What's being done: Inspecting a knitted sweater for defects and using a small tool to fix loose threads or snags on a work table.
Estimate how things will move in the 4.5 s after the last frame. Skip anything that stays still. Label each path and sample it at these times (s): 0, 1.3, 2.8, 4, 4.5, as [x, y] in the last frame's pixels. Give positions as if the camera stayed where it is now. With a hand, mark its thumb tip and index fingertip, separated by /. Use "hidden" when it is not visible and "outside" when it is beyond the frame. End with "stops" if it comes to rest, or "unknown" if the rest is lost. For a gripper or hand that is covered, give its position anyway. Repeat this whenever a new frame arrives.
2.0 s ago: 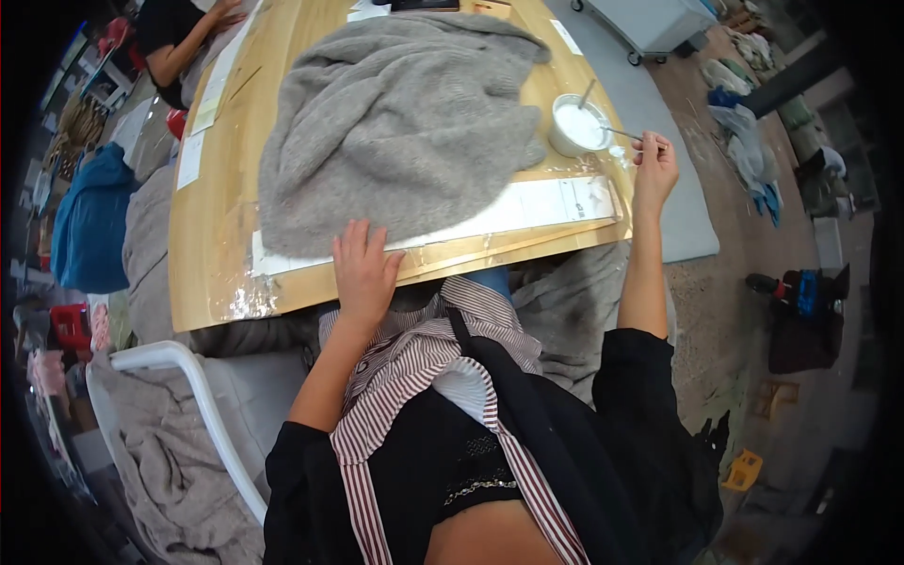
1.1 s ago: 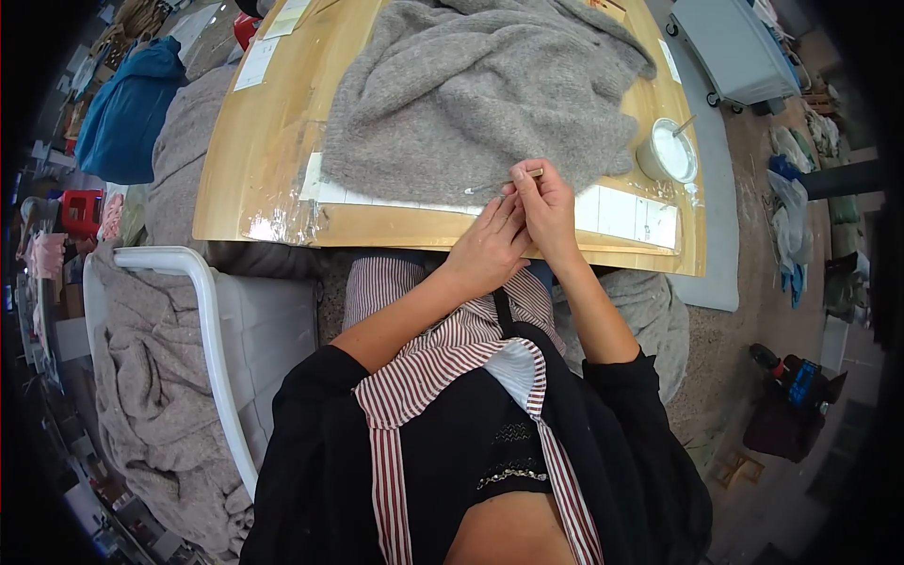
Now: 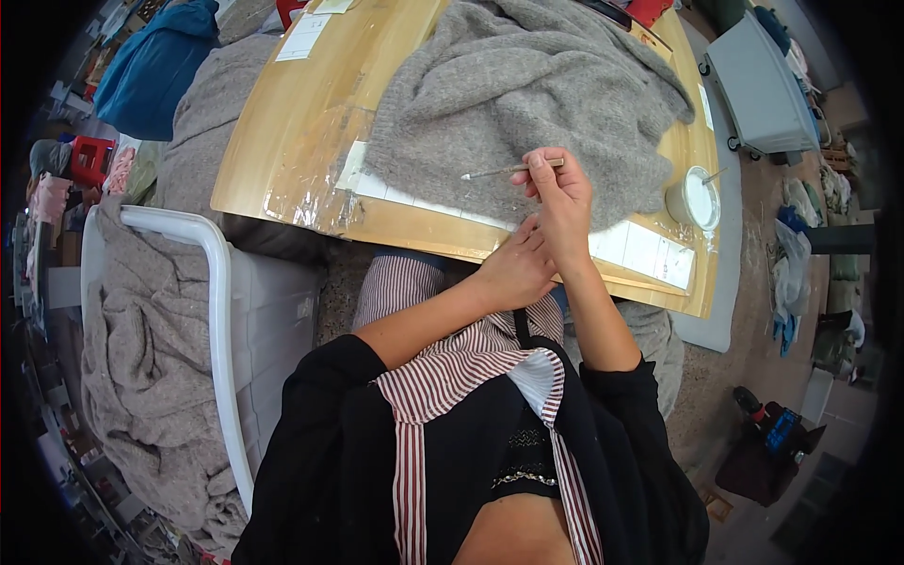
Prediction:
grey knitted sweater: [525, 113] [525, 113] [525, 113] [290, 53] hidden
thin metal dabbing tool: [508, 169] [591, 213] [722, 227] hidden hidden
left hand: [557, 278]/[573, 246] [483, 209]/[483, 203] [503, 224]/[500, 235] [233, 94]/[210, 52] [256, 329]/[240, 306]
right hand: [533, 157]/[525, 160] [626, 211]/[612, 208] [735, 245]/[729, 238] outside [348, 331]/[328, 290]

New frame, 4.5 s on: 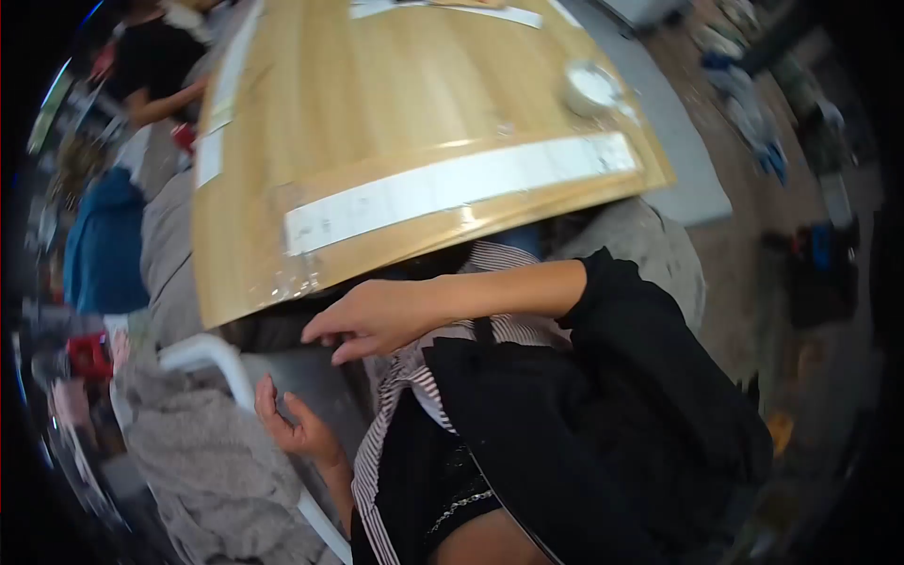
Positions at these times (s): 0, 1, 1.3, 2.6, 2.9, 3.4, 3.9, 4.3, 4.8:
grey knitted sweater: hidden [557, 271] [617, 244] [461, 270] [445, 291] [433, 283] [434, 274] [436, 279] [451, 243]
left hand: [286, 398]/[263, 384] [501, 253]/[505, 245] [586, 287]/[586, 217] [461, 282]/[451, 259] [302, 343]/[326, 281] [392, 253]/[415, 246] [436, 248]/[434, 231] [432, 253]/[427, 241] [318, 249]/[320, 242]
right hand: [351, 355]/[319, 330] [570, 282]/[566, 261] [638, 272]/[642, 228] [482, 258]/[446, 243] [571, 287]/[541, 263] [458, 245]/[434, 236] [483, 235]/[454, 222] [463, 274]/[439, 243] [599, 149]/[605, 156]

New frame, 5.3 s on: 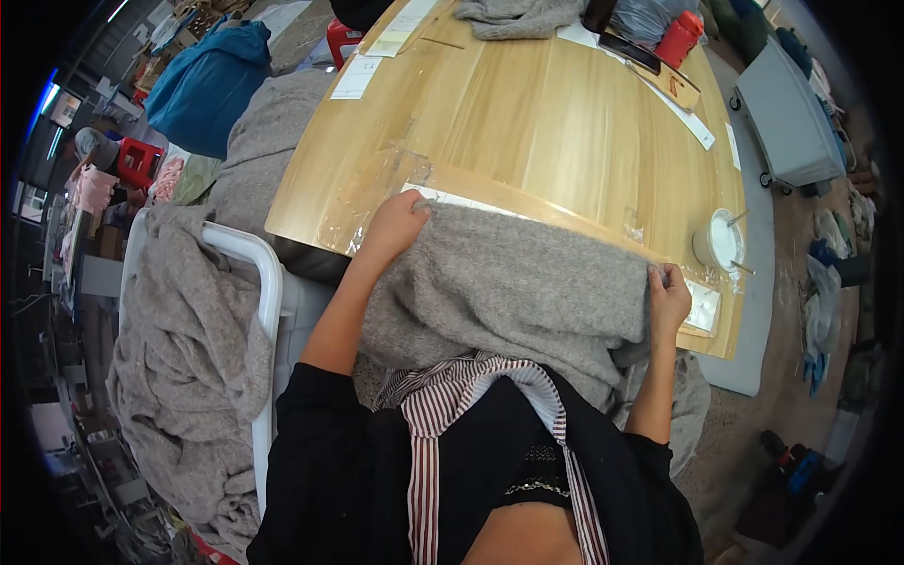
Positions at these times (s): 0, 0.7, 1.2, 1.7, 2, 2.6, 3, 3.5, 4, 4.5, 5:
thin metal dabbing tool: [742, 267] [742, 267] [742, 267] [742, 267] [742, 267] [742, 267] [733, 253] [754, 254] [689, 253] [577, 242] [579, 236]
grey knitted sweater: [508, 290] [517, 290] [541, 283] [542, 282] [527, 288] [476, 282] stops
left hand: [428, 213]/[426, 200] [434, 87]/[438, 65] [536, 86]/[544, 69] [461, 77]/[448, 57] [531, 148]/[536, 136] [546, 309]/[559, 271] [560, 311]/[570, 273] [556, 318]/[566, 279] [566, 325]/[582, 283] stops
right hand: [654, 269]/[660, 272] [644, 258]/[651, 256] [641, 258]/[647, 258] [644, 256]/[650, 256] [645, 257]/[650, 256] [743, 269]/[751, 273] [735, 248]/[732, 249] [775, 254]/[767, 253] [722, 259]/[712, 258] [598, 232]/[590, 234] [597, 226]/[590, 230]

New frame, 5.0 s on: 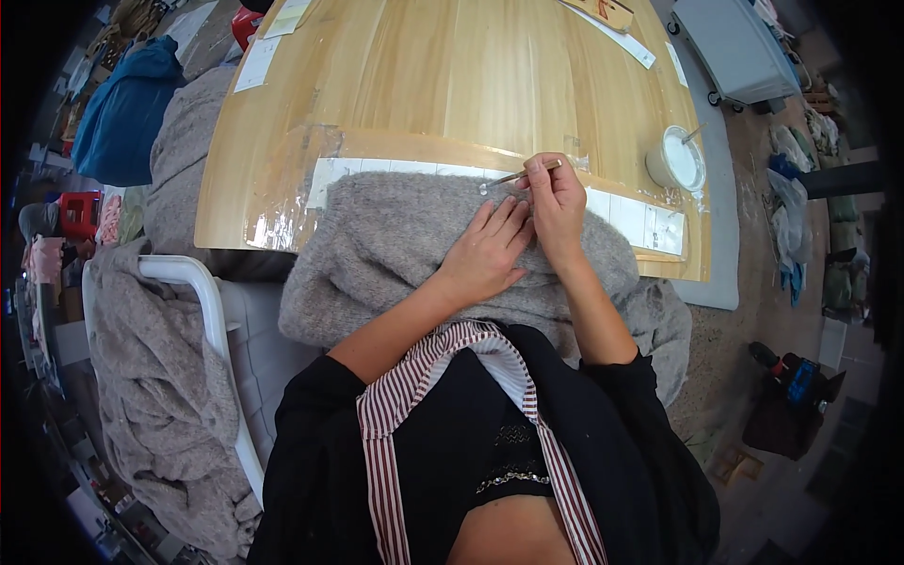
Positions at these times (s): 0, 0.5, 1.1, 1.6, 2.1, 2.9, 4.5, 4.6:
thin metal dabbing tool: [514, 175] [460, 168] [406, 161] [462, 165] [550, 153] [696, 189] stops
grey knitted sweater: [424, 247] [424, 247] [424, 247] [424, 247] [424, 247] [424, 247] [486, 131] [483, 130]
left hand: [522, 273]/[533, 223] [524, 274]/[536, 225] [533, 257]/[536, 216] [525, 275]/[535, 224] [526, 269]/[530, 227] [334, 275]/[330, 271] [351, 83]/[355, 81] [341, 84]/[345, 83]
right hand: [534, 161]/[527, 167] [475, 152]/[472, 157] [420, 142]/[419, 148] [481, 145]/[478, 153] [604, 147]/[592, 147] [662, 241]/[666, 233] [529, 186]/[517, 155] [535, 158]/[521, 131]

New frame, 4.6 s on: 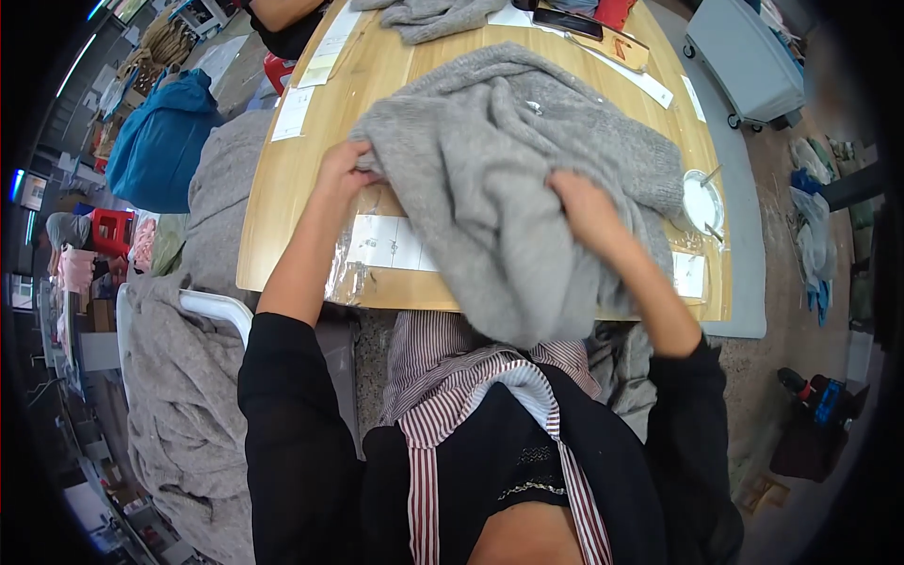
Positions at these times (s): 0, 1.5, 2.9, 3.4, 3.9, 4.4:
thin metal dabbing tool: [713, 233] [713, 233] [610, 234] [548, 242] [538, 239] [481, 238]
grey knitted sweater: [511, 181] [528, 166] stops
left hand: [376, 140]/[379, 138] [404, 248]/[402, 240] [561, 327]/[562, 275] [561, 322]/[564, 263] [557, 315]/[562, 266] [555, 305]/[568, 270]
right hand: [561, 211]/[547, 185] [687, 254]/[698, 245] [649, 229]/[637, 228] [572, 226]/[560, 231] [557, 220]/[547, 228] [491, 220]/[488, 227]

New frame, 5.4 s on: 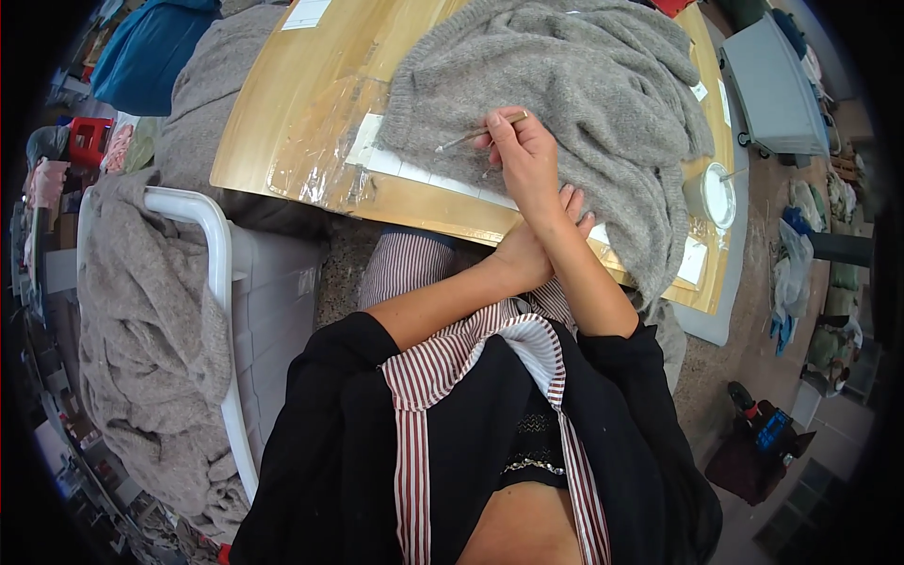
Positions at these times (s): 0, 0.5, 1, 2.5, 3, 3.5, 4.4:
thin metal dabbing tool: [475, 134] [637, 155] [720, 222] [732, 218] stops
grey knitted sweater: hidden hidden hidden [623, 348] [626, 350] [629, 352] [662, 407]
left hand: [575, 249]/[589, 216] [576, 281]/[597, 220] [579, 71]/[554, 37] [485, 242]/[491, 233] [573, 296]/[585, 288] [680, 297]/[670, 289] [669, 355]/[681, 348]
right hand: [493, 118]/[485, 125] [683, 168]/[671, 161] [715, 226]/[730, 226] [605, 344]/[625, 339] [632, 286]/[632, 281] [581, 383]/[612, 387] [680, 421]/[694, 417]

